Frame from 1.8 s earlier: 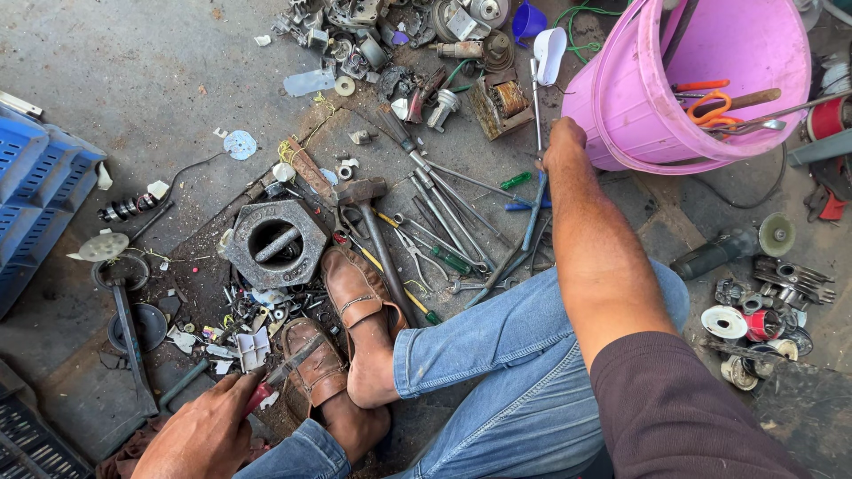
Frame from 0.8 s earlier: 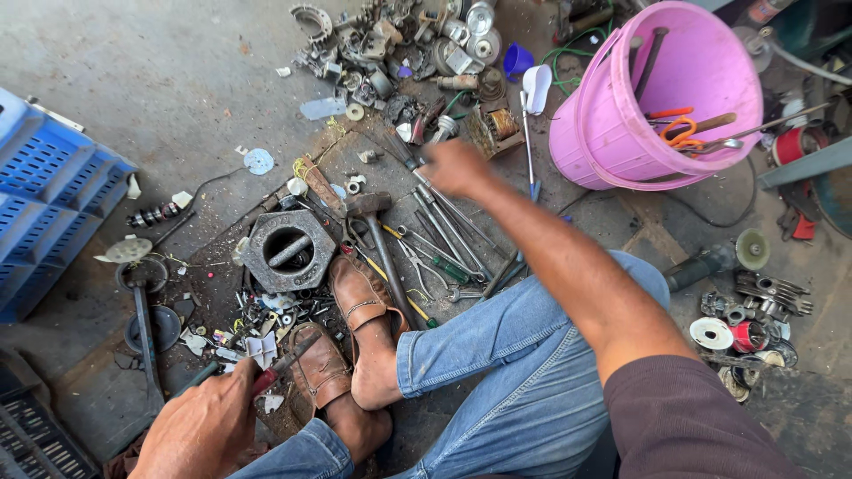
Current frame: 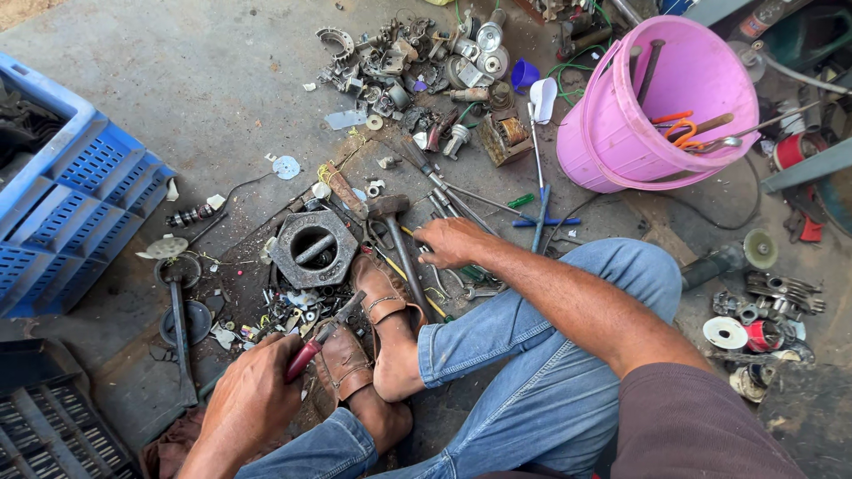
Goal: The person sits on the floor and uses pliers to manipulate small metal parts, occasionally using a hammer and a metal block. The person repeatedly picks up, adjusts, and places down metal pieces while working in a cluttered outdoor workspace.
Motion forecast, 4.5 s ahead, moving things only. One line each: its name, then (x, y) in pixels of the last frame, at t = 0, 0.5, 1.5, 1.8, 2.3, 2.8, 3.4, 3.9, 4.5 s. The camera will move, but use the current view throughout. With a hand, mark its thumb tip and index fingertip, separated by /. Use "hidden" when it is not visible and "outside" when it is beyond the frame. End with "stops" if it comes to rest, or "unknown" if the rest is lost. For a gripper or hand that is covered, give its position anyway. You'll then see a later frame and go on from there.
red-handled pliers: (313, 347) (292, 331) (278, 327) (277, 321) (264, 317) (253, 313) stops
left hand: (302, 370)/(298, 353) (294, 367)/(283, 340) (292, 367)/(293, 348) (299, 354)/(293, 345) (283, 346)/(279, 340) (269, 356)/(265, 333) (263, 352)/(260, 318) stops
right hand: (422, 263)/(421, 242) (388, 318)/(377, 292) (394, 320)/(373, 298) stops

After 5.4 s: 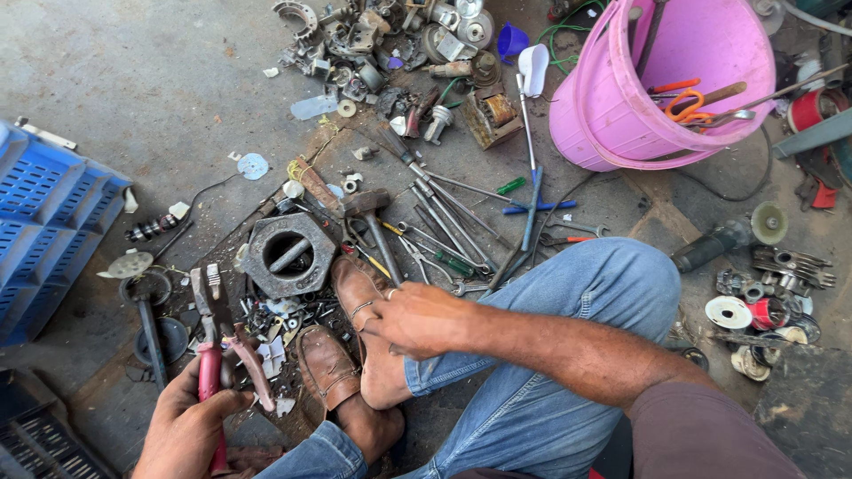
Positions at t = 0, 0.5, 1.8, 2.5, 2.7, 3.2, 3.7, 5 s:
red-handled pliers: (221, 345) (214, 331) (145, 338) (153, 330) (159, 331) (169, 339) (175, 334) (261, 309)
small grey metal fitting: (363, 153) (363, 153) (363, 153) (363, 153) (363, 153) (363, 153) (342, 144) (284, 222)
left hand: (242, 396)/(239, 352) (243, 386)/(239, 346) (192, 384)/(178, 368) (195, 395)/(190, 349) (203, 390)/(190, 370) (205, 402)/(201, 358) (212, 396)/(207, 337) (264, 366)/(261, 342)
right hand: (395, 344)/(377, 323) (421, 242)/(405, 220) (402, 291)/(391, 269) (401, 300)/(388, 277) (401, 262)/(392, 244) (368, 151)/(363, 125) (344, 148)/(336, 125) (297, 219)/(290, 209)

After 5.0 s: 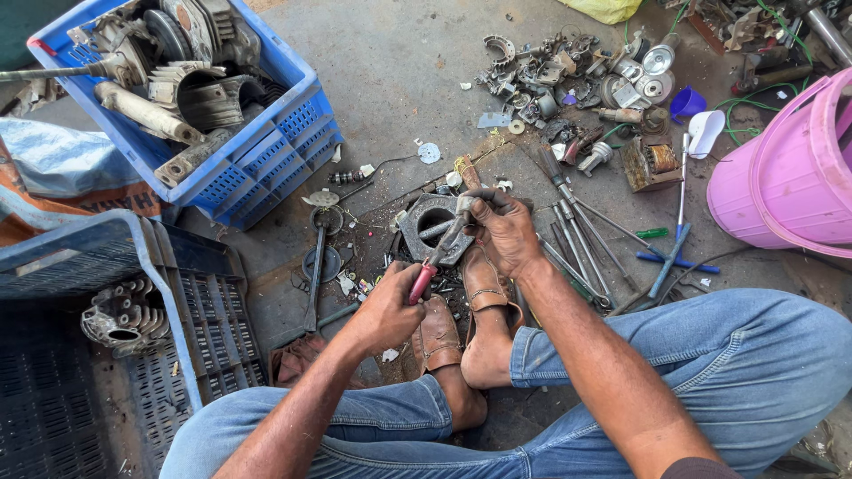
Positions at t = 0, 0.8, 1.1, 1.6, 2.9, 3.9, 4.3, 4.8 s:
red-handled pliers: (431, 263) (430, 266) (428, 266) (428, 268) (428, 273) (425, 276) (430, 283) (416, 255)
small grey metal fitting: (466, 204) (458, 213) (458, 213) (459, 217) (492, 250) (475, 227) (480, 214) (467, 212)
left hand: (420, 308)/(422, 289) (417, 308)/(421, 286) (410, 306)/(422, 280) (405, 300)/(414, 286) (422, 281)/(418, 239) (409, 295)/(424, 266) (416, 310)/(426, 294) (423, 285)/(427, 250)
right hand: (477, 204)/(471, 196) (467, 207)/(457, 206) (466, 207)/(456, 208) (466, 212)/(457, 204) (505, 250)/(480, 221) (490, 219)/(482, 211) (500, 197)/(487, 209) (480, 213)/(469, 209)

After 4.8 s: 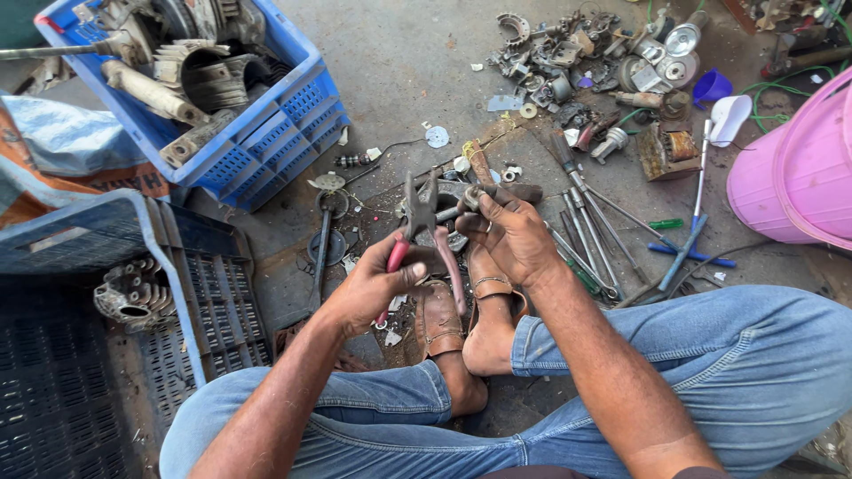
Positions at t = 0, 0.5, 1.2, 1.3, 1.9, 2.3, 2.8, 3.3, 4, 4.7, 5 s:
red-handled pliers: (421, 239) (409, 228) (389, 231) (387, 232) (390, 237) (377, 232) (377, 234) (381, 235) (401, 244) (406, 255) (412, 260)
small grey metal fitting: (474, 197) (455, 213) (460, 216) (460, 217) (441, 233) (424, 236) (424, 239) (426, 233) (431, 210) (459, 206) (451, 214)
left hand: (426, 270)/(432, 235) (423, 258)/(416, 210) (414, 250)/(404, 218) (411, 248)/(401, 215) (422, 247)/(410, 219) (423, 249)/(400, 217) (427, 251)/(400, 216) (427, 249)/(402, 219) (427, 259)/(422, 223) (408, 268)/(410, 220) (414, 271)/(416, 220)
right hand: (487, 198)/(475, 194) (475, 208)/(456, 205) (477, 212)/(463, 189) (476, 215)/(462, 191) (449, 236)/(458, 209) (444, 242)/(451, 221) (439, 240)/(446, 225) (441, 235)/(451, 225) (446, 233)/(455, 205) (465, 220)/(458, 190) (467, 225)/(451, 195)

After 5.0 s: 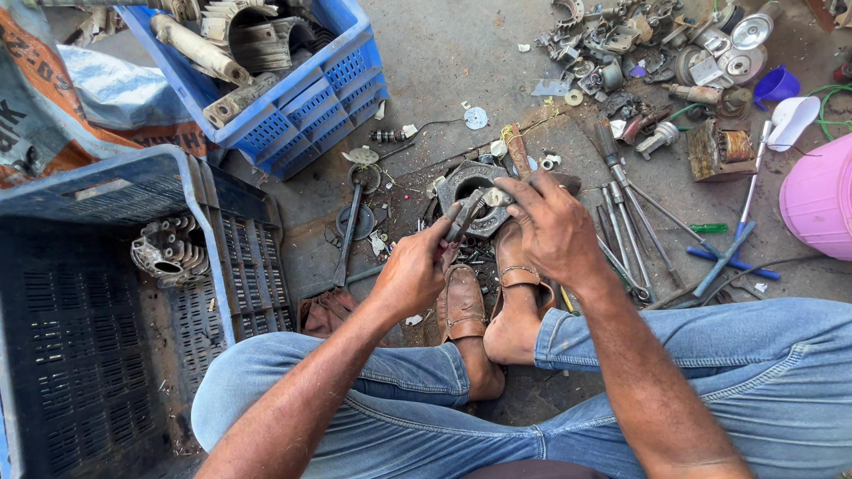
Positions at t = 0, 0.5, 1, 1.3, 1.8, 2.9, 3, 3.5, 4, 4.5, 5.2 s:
red-handled pliers: (449, 241) (460, 249) (461, 249) (463, 246) (452, 250) (455, 251) (455, 249) (413, 230) (421, 242) (435, 238) (441, 238)
small grey metal fitting: (495, 197) (496, 198) (501, 198) (503, 194) (493, 200) (496, 199) (498, 196) (437, 180) (435, 200) (445, 195) (447, 194)
hammer with metal handle: (568, 185) (568, 185) (568, 185) (568, 185) (568, 185) (568, 185) (568, 185) (568, 185) (554, 228) (564, 220) (485, 212)
left hand: (449, 252)/(457, 201) (464, 260)/(469, 209) (459, 274)/(471, 218) (454, 270)/(466, 219) (448, 269)/(450, 249) (456, 283)/(461, 266) (465, 281)/(462, 269) (430, 256)/(414, 255) (439, 258)/(426, 259) (447, 256)/(434, 254) (448, 258)/(441, 253)
right hand: (510, 210)/(498, 177) (513, 206)/(499, 182) (513, 202)/(502, 181) (514, 196)/(506, 179) (507, 203)/(501, 183) (498, 212)/(497, 188) (498, 209)/(498, 185) (525, 179)/(529, 160) (539, 229)/(579, 230) (542, 224)/(558, 214) (491, 227)/(506, 223)

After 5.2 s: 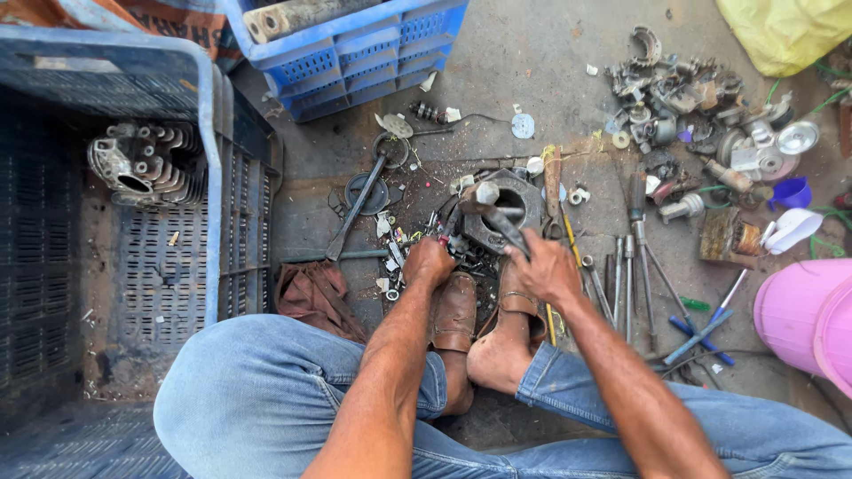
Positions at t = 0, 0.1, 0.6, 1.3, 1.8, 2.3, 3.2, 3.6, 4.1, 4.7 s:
red-handled pliers: (443, 237) (446, 235) (446, 236) (448, 231) (446, 234) (445, 237) (443, 231) (473, 233) (491, 236) (491, 245)
small grey metal fitting: (465, 194) (466, 187) (464, 186) (468, 188) (463, 186) (462, 187) (461, 188) (504, 194) (529, 197) (523, 212)
hammer with metal handle: (506, 230) (508, 228) (509, 227) (527, 210) (511, 219) (505, 225) (600, 259) (561, 220) (563, 209) (601, 285)
left hand: (446, 259)/(439, 251) (449, 258)/(439, 251) (449, 252)/(442, 252) (450, 251)/(439, 252) (448, 244)/(439, 237) (449, 257)/(439, 252) (459, 260)/(443, 257) (482, 266)/(467, 266) (483, 268)/(473, 261) (486, 277)/(476, 276)
right hand: (506, 246)/(519, 245) (506, 240)/(521, 237) (521, 238)/(533, 233) (526, 233)/(537, 241) (507, 219)/(521, 225) (504, 235)/(521, 242) (589, 256)/(617, 273) (546, 231)/(566, 207) (546, 215)/(551, 208) (518, 226)/(532, 239)

